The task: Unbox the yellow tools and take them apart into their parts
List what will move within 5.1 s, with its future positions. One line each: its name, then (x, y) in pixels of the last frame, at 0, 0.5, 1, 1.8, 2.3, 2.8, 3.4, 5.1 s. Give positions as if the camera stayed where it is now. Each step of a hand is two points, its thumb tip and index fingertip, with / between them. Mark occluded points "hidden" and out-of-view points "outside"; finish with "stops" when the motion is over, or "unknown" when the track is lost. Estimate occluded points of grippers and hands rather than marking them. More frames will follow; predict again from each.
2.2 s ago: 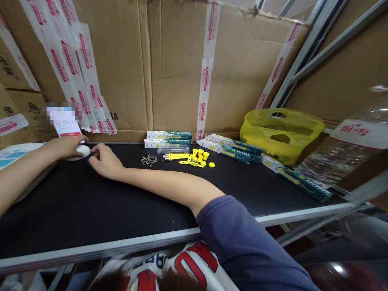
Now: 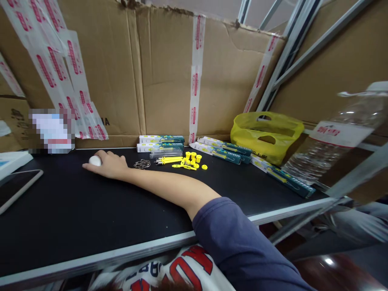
white earbud case: (95, 161) (93, 161) (82, 166) (94, 152) (96, 158) (91, 162) (92, 162) (40, 156)
white earbud: hidden hidden hidden (88, 172) (89, 168) (83, 163) hidden hidden
right hand: (81, 164)/(93, 158) (79, 167)/(93, 159) (79, 173)/(85, 164) (94, 147)/(97, 154) (97, 145)/(98, 155) (86, 151)/(92, 158) (84, 157)/(95, 160) unknown

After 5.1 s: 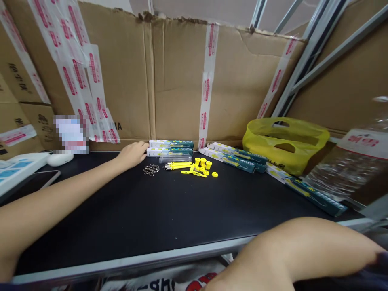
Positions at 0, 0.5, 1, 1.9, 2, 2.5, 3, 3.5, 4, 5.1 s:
long white and green box: (172, 143) (172, 143) (172, 136) (178, 167) (178, 168) (176, 163) (172, 163) (172, 164) (171, 172) (179, 171)
left hand: (144, 153)/(146, 148) (153, 146)/(155, 141) (153, 141)/(154, 136) (153, 172)/(152, 163) (153, 172)/(152, 162) (146, 161)/(147, 166) (142, 159)/(143, 168) (142, 159)/(143, 168) (144, 160)/(143, 159) (151, 173)/(149, 169)

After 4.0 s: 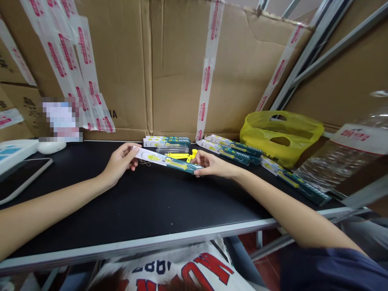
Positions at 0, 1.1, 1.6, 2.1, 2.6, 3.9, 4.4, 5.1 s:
long white and green box: (169, 162) (176, 162) (177, 160) (178, 153) (177, 155) (177, 163) (177, 161) (195, 151)
left hand: (141, 149)/(140, 148) (148, 163)/(146, 159) (146, 161)/(144, 156) (142, 157)/(148, 149) (145, 158)/(149, 152) (150, 169)/(160, 171) (150, 164)/(152, 166) (145, 157)/(141, 167)
right hand: (196, 173)/(199, 162) (195, 164)/(192, 156) (194, 165)/(190, 156) (195, 162)/(192, 152) (195, 163)/(192, 154) (197, 164)/(190, 155) (198, 163)/(192, 154) (211, 152)/(205, 144)

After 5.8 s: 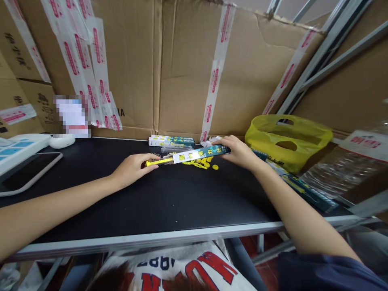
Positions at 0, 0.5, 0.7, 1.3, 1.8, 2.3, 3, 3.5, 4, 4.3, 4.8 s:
long white and green box: (201, 153) (225, 132) (224, 140) (224, 144) stops
yellow tube spring scale: (159, 162) (161, 146) (167, 151) (172, 162) (175, 167) (174, 167) (177, 171) (176, 175) (169, 175) (167, 175) (168, 180)
left hand: (158, 166)/(160, 159) (148, 150)/(150, 150) (152, 153)/(155, 153) (157, 160)/(160, 160) (160, 165)/(163, 164) (160, 169)/(162, 166) (160, 170)/(163, 169) (173, 198)/(180, 186) (168, 182)/(173, 172) (167, 181)/(171, 175) (169, 186)/(173, 180)
right hand: (218, 154)/(211, 146) (237, 145)/(239, 135) (235, 149)/(239, 142) (235, 152)/(243, 147) (192, 178)/(189, 169) (193, 171)/(199, 165) (191, 175)/(196, 162) (182, 180)/(188, 172) (182, 184)/(185, 175) (184, 184)/(185, 176) (182, 190)/(183, 182)

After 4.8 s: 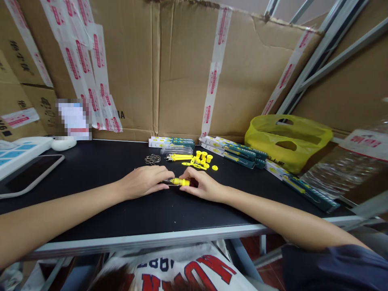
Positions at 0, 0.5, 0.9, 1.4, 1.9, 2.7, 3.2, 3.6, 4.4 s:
yellow tube spring scale: (167, 181) (161, 180) (161, 180) (159, 177) (156, 179) stops

